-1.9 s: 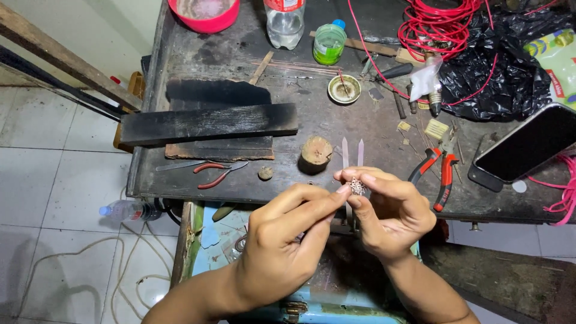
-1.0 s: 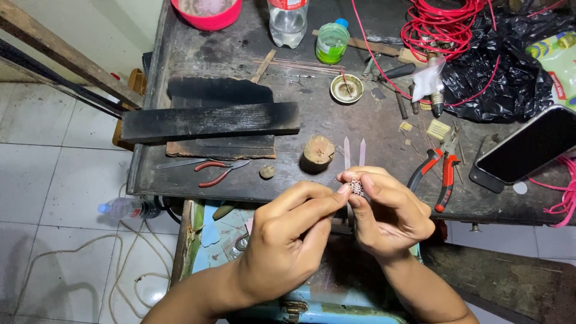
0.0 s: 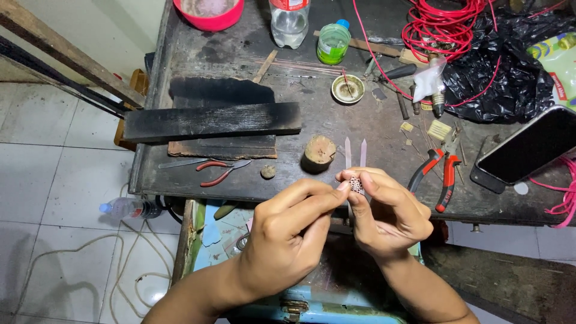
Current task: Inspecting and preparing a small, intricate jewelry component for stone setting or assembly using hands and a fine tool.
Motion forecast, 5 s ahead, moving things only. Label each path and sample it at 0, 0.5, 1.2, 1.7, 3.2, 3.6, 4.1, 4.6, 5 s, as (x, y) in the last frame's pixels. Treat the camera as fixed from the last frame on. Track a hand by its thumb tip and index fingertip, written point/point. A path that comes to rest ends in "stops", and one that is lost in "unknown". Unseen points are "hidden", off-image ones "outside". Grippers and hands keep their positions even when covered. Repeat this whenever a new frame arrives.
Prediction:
small ornate metal jewelry piece: (356, 184) (357, 187) (356, 188) (354, 185) (352, 194) (350, 196) (348, 188) (345, 186) (341, 184)
left hand: (328, 202)/(347, 193) (327, 206)/(349, 194) (327, 206)/(350, 194) (325, 205)/(348, 191) (329, 205)/(339, 191) (326, 210)/(335, 193) (328, 195)/(337, 184) (325, 185)/(333, 185) (322, 186)/(331, 185)
right hand: (352, 193)/(362, 180) (354, 193)/(362, 183) (355, 194)/(361, 183) (353, 191)/(359, 181) (347, 203)/(359, 191) (347, 205)/(361, 197) (346, 196)/(356, 188) (342, 193)/(353, 187) (340, 192)/(351, 186)

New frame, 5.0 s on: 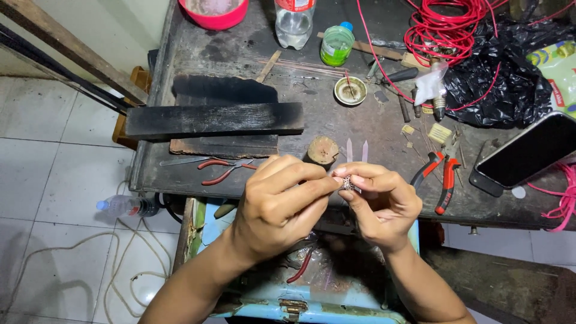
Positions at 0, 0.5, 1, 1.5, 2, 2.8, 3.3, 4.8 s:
small ornate metal jewelry piece: (347, 184) (361, 185) (360, 191) (363, 198) (359, 195) stops
left hand: (329, 185)/(338, 184) (336, 195)/(354, 186) (340, 205)/(350, 188) (345, 211)/(353, 193) (341, 208)/(351, 195) (338, 208)/(347, 190) (340, 207)/(352, 190) (342, 206)/(350, 190)
right hand: (345, 191)/(356, 186) (364, 197)/(367, 178) (358, 202)/(370, 191) (358, 205)/(373, 208) (356, 203)/(370, 209) (352, 203)/(370, 204) (355, 204)/(364, 196) (353, 197)/(357, 186)

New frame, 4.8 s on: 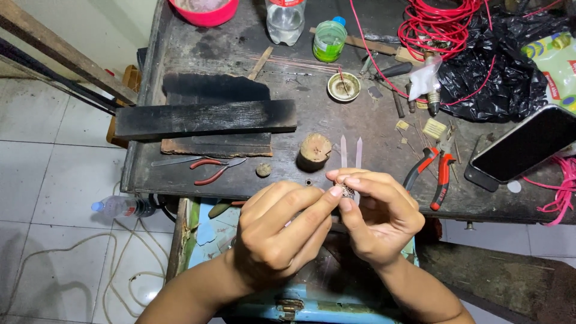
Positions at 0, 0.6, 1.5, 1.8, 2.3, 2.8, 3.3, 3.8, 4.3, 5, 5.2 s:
left hand: (331, 206)/(338, 189) (328, 200)/(338, 188) (320, 195)/(331, 184) (324, 198)/(334, 184) (328, 203)/(338, 189) (325, 198)/(334, 184) (326, 198)/(334, 187) (330, 201)/(338, 188) (325, 196)/(333, 184) (325, 204)/(335, 187) (324, 205)/(333, 188)
right hand: (344, 196)/(348, 185) (344, 191)/(347, 181) (336, 196)/(350, 182) (341, 199)/(353, 188) (345, 200)/(359, 192) (339, 197)/(357, 185) (340, 197)/(356, 186) (342, 196)/(351, 186) (337, 193)/(349, 181) (344, 199)/(358, 187) (343, 197)/(355, 178)

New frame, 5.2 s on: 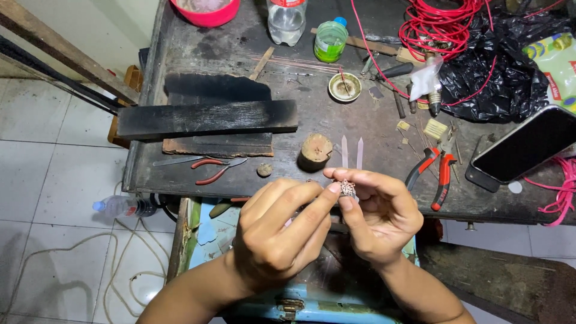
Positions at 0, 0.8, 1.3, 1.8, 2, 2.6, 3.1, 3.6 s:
small ornate metal jewelry piece: (347, 189) (346, 187) (347, 198) (351, 202) (350, 204) (347, 200) (350, 207) (348, 208)
left hand: (326, 204)/(334, 188) (327, 200)/(337, 186) (331, 200)/(331, 185) (337, 209)/(342, 188) (339, 205)/(344, 193) (336, 204)/(344, 185) (340, 203)/(361, 200) (338, 203)/(356, 195)
right hand: (344, 196)/(356, 178) (345, 193)/(353, 187) (349, 209)/(355, 190) (351, 217)/(360, 194) (349, 225)/(360, 197) (347, 214)/(362, 197) (339, 221)/(376, 205) (339, 218)/(365, 209)

